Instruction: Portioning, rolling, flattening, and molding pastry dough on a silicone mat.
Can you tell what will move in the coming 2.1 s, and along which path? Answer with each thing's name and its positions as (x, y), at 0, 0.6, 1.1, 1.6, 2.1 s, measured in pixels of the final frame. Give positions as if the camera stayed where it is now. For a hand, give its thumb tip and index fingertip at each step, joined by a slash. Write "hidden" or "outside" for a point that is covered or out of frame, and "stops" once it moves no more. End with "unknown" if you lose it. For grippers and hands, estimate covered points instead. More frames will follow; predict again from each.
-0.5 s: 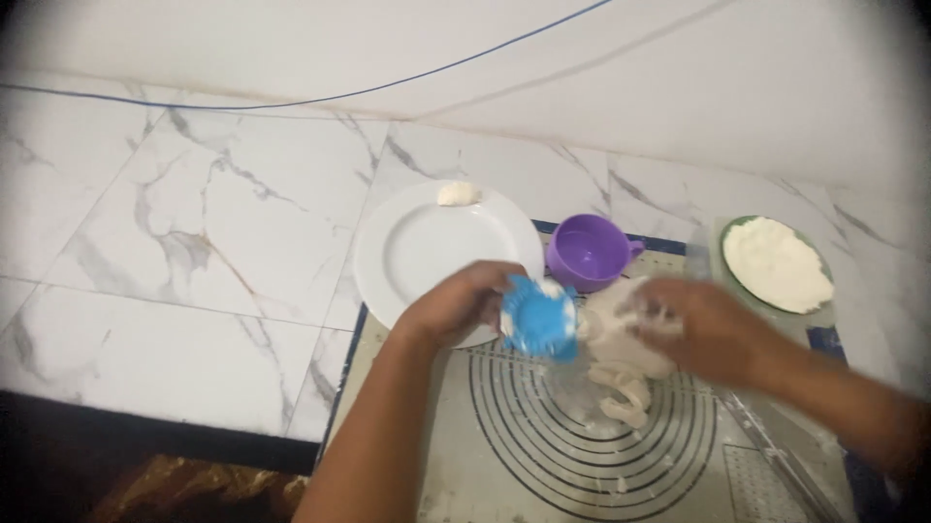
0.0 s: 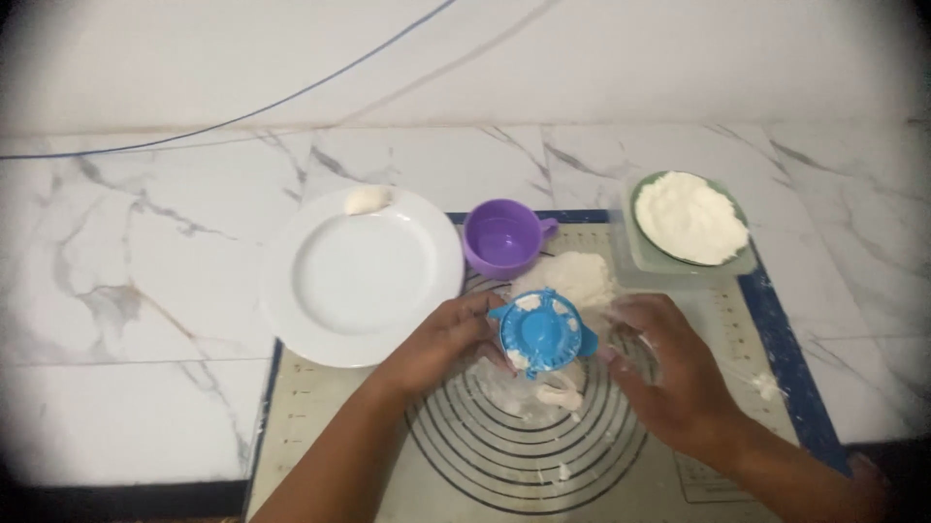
blue plastic dumpling mold: (541, 331) (540, 335) (540, 334) (546, 340) (521, 310)
left hand: (500, 324)/(520, 328) (513, 335)/(527, 336) (510, 336)/(522, 338) (517, 344)/(526, 342) (491, 314)/(505, 313)
right hand: (607, 351)/(608, 315) (567, 334)/(553, 304) (569, 333)/(560, 312) (572, 342)/(566, 327) (586, 346)/(582, 333)

